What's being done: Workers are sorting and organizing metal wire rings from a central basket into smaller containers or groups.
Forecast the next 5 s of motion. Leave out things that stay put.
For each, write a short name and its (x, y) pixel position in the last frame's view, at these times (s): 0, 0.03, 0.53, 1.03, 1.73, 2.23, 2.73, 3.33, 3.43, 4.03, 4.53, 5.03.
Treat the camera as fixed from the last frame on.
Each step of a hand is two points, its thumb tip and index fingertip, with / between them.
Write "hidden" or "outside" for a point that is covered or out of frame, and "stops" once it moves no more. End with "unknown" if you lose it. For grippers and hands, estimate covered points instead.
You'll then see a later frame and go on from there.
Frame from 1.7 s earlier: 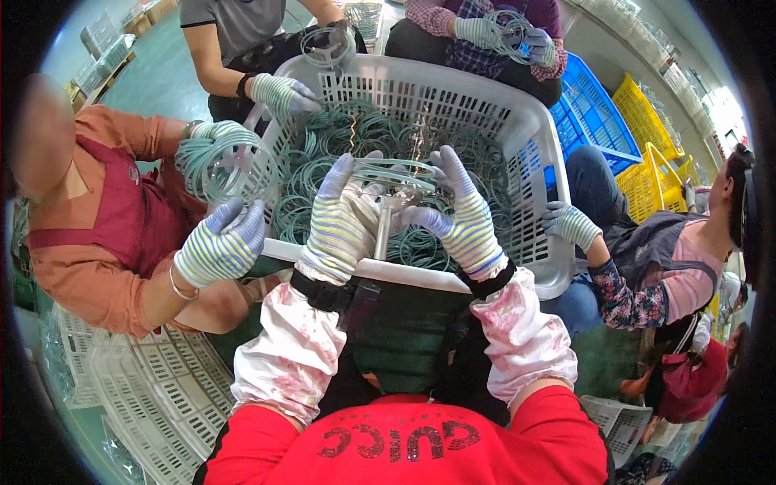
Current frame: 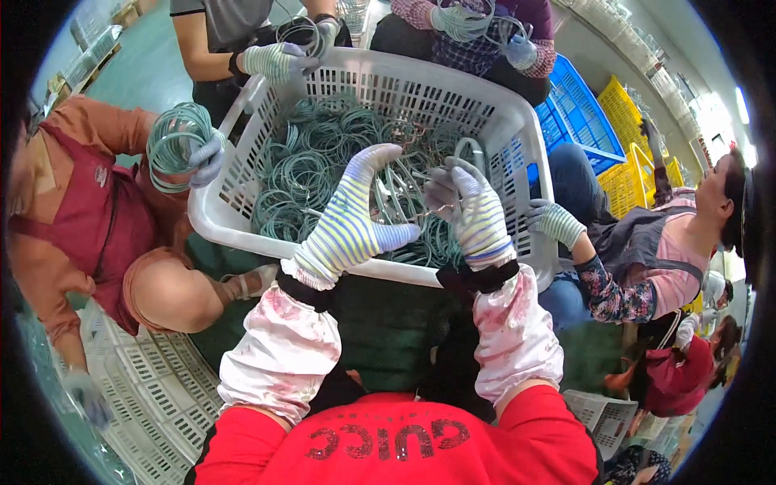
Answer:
three-pronged metal holder with rings: (398, 198) (400, 197) (400, 200) (406, 195) (397, 177) (399, 180) (411, 214) (414, 205) (415, 197) (413, 208) (417, 219) (413, 220)
pale green wire ring: (468, 166) (462, 167) (455, 179) (428, 191) (403, 149) (402, 158) (427, 200) (427, 192) (425, 178) (421, 193) (436, 210) (424, 208)
left hand: (416, 230)/(396, 157) (418, 231)/(401, 157) (427, 233)/(405, 166) (432, 245)/(414, 147) (368, 161)/(361, 128) (364, 162)/(361, 127) (387, 180)/(395, 161) (421, 201)/(381, 149) (396, 181)/(387, 152) (368, 155)/(410, 150) (395, 170)/(424, 168) (375, 171)/(408, 171)
right hand: (462, 168)/(452, 162) (460, 169)/(450, 161) (456, 169)/(446, 163) (442, 171)/(433, 160) (413, 228)/(443, 146) (416, 225)/(426, 170) (447, 178)/(437, 164) (495, 164)/(478, 154) (501, 154)/(481, 148) (445, 173)/(433, 157) (435, 191)/(430, 167) (466, 165)/(459, 151)

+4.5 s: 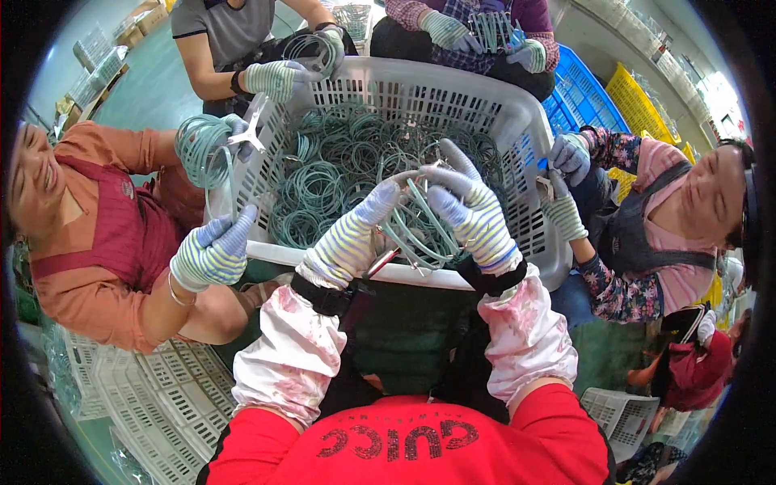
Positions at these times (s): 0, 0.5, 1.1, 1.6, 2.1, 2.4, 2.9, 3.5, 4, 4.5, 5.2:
three-pronged metal holder with rings: (415, 226) (411, 226) (362, 178) (364, 168) (389, 192) (405, 207) (411, 216) (405, 214) (404, 206) (394, 194) (395, 201)
pale green wire ring: (433, 216) (421, 214) (363, 161) (367, 149) hidden hidden hidden hidden hidden hidden hidden
pale green wire ring: hidden hidden hidden hidden (502, 182) (479, 190) (468, 197) (434, 205) (433, 202) (404, 170) (407, 181)
left hand: (388, 180)/(419, 175) (369, 182)/(405, 179) (315, 165)/(336, 142) (319, 152)/(337, 129) (416, 220)/(388, 153) (434, 243)/(415, 167) (432, 252)/(425, 177) (427, 246)/(415, 178) (418, 236)/(404, 170) (366, 174)/(370, 152) (358, 170)/(383, 166)
right hand: (431, 198)/(426, 173) (462, 168)/(455, 155) (414, 240)/(406, 234) (420, 216)/(414, 208) (479, 181)/(466, 178) (467, 178)/(450, 177) (461, 177)/(445, 177) (442, 185)/(432, 184) (445, 180)/(428, 183) (451, 174)/(418, 166) (430, 241)/(426, 199)

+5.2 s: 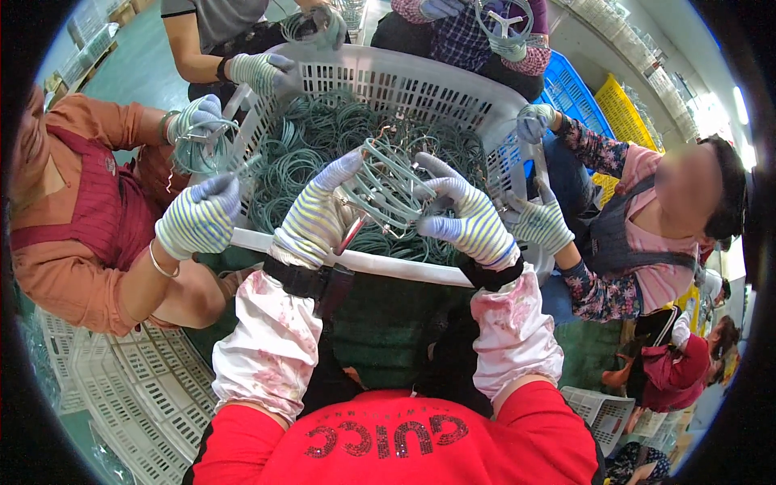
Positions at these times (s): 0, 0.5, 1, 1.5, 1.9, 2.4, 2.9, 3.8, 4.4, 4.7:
three-pronged metal holder with rings: (387, 189) (394, 199) (387, 194) (393, 173) (395, 169) (379, 165) (367, 164) (400, 190) (401, 196) (400, 201)
pale green wire ring: (400, 170) (410, 179) (397, 172) (400, 155) (402, 151) (385, 143) (371, 139) hidden hidden hidden
pale green wire ring: hidden hidden hidden hidden hidden hidden (436, 168) (450, 177) (434, 193) (426, 201)
left hand: (352, 155)/(375, 154) (361, 162)/(385, 163) (354, 164)/(377, 157) (355, 153)/(370, 144) (357, 149)/(375, 140) (332, 147)/(351, 138) (323, 148)/(330, 135) (417, 227)/(392, 160) (420, 235)/(407, 168) (420, 228)/(402, 166)
right hand: (421, 231)/(417, 189) (440, 227)/(427, 214) (455, 199)/(439, 177) (385, 247)/(376, 232) (378, 239)/(371, 226) (403, 238)/(403, 227) (443, 181)/(438, 182) (484, 172)/(468, 177) (463, 174)/(449, 186) (448, 173)/(435, 186)

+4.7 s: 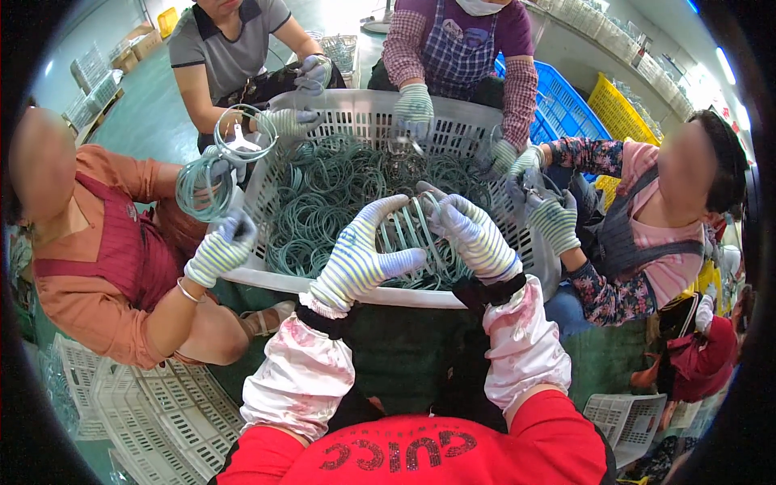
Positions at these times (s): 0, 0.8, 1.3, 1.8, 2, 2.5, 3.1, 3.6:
three-pronged metal holder with rings: (404, 235) (404, 231) (399, 225) (405, 235) (406, 235) (406, 229) (151, 404) hidden
pale green wire ring: (428, 233) (424, 228) (413, 207) (421, 213) (421, 212) (418, 203) hidden hidden
left hand: (423, 257)/(403, 202) (422, 254)/(400, 203) (385, 214)/(381, 193) (389, 217)/(388, 199) (390, 218)/(390, 200) (359, 204)/(385, 201) (127, 428)/(128, 397) (214, 445)/(217, 446)
right hand: (445, 204)/(435, 217) (442, 206)/(430, 212) (455, 213)/(431, 216) (444, 236)/(431, 233) (445, 234)/(437, 230) (477, 185)/(462, 182) (477, 183)/(460, 176) (485, 188)/(470, 187)

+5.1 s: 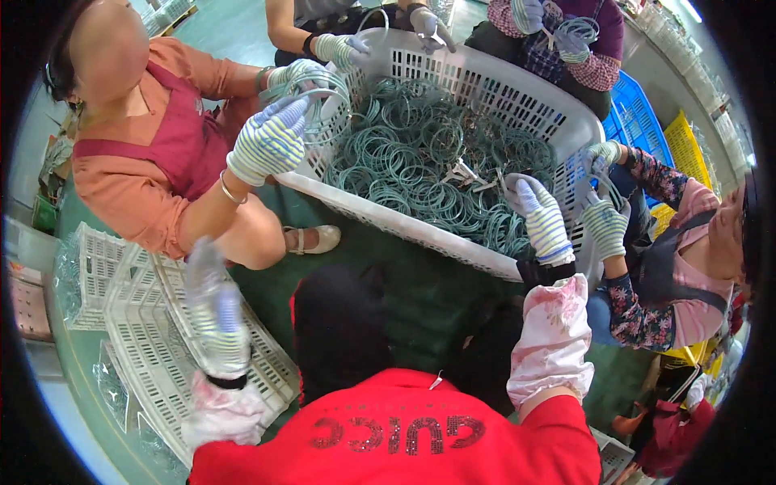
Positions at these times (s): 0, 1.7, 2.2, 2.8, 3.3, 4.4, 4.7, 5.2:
bare three-pronged metal bracket: (467, 176) (467, 176) (486, 174) (457, 155) (460, 188) (458, 201) (445, 184) (439, 174)
left hand: (227, 290)/(200, 253) (418, 131)/(421, 121) (460, 146)/(448, 135) (429, 118)/(430, 106) (451, 170)/(469, 116) (451, 169)/(464, 156) (458, 164)/(462, 163) (452, 153)/(454, 143)
right hand: (520, 183)/(508, 180) (514, 156)/(520, 141) (533, 158)/(537, 148) (477, 171)/(468, 157) (480, 184)/(473, 176) (489, 161)/(479, 155) (485, 146)/(479, 137) (520, 142)/(499, 145)

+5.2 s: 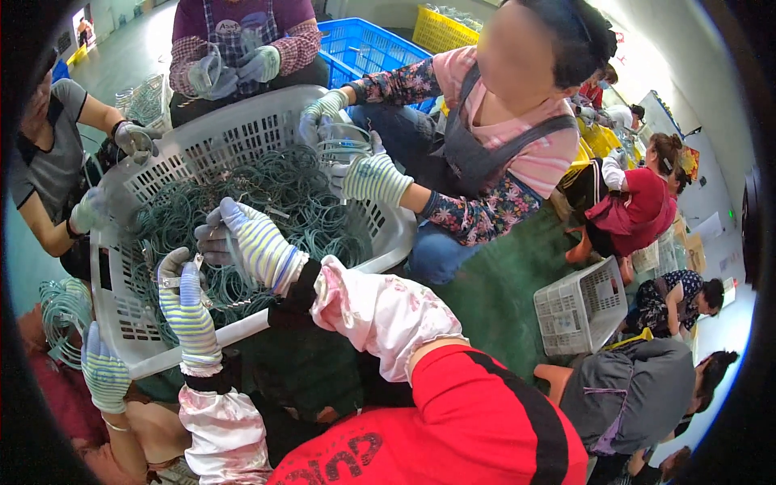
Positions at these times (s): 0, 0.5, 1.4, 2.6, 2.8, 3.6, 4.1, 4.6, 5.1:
bare three-pronged metal bracket: (200, 281) (197, 281) (267, 298) (228, 247) (229, 255) (228, 252) (215, 249) (220, 252) (230, 255)
pale green wire ring: (238, 255) (241, 259) (239, 271) (263, 238) (238, 251) (246, 259) hidden hidden hidden
left hand: (187, 263)/(185, 250) (183, 267)/(181, 257) (244, 285)/(258, 287) (176, 255)/(182, 249) (200, 257)/(193, 244) (216, 264)/(197, 238) (215, 270)/(143, 245) (210, 289)/(174, 240) (248, 294)/(164, 244)
right hand: (226, 200)/(214, 218) (230, 203)/(217, 224) (219, 236)/(212, 245) (245, 200)/(238, 204) (222, 219)/(215, 220) (225, 211)/(215, 233) (219, 222)/(214, 233) (221, 222)/(217, 233) (239, 197)/(224, 224)

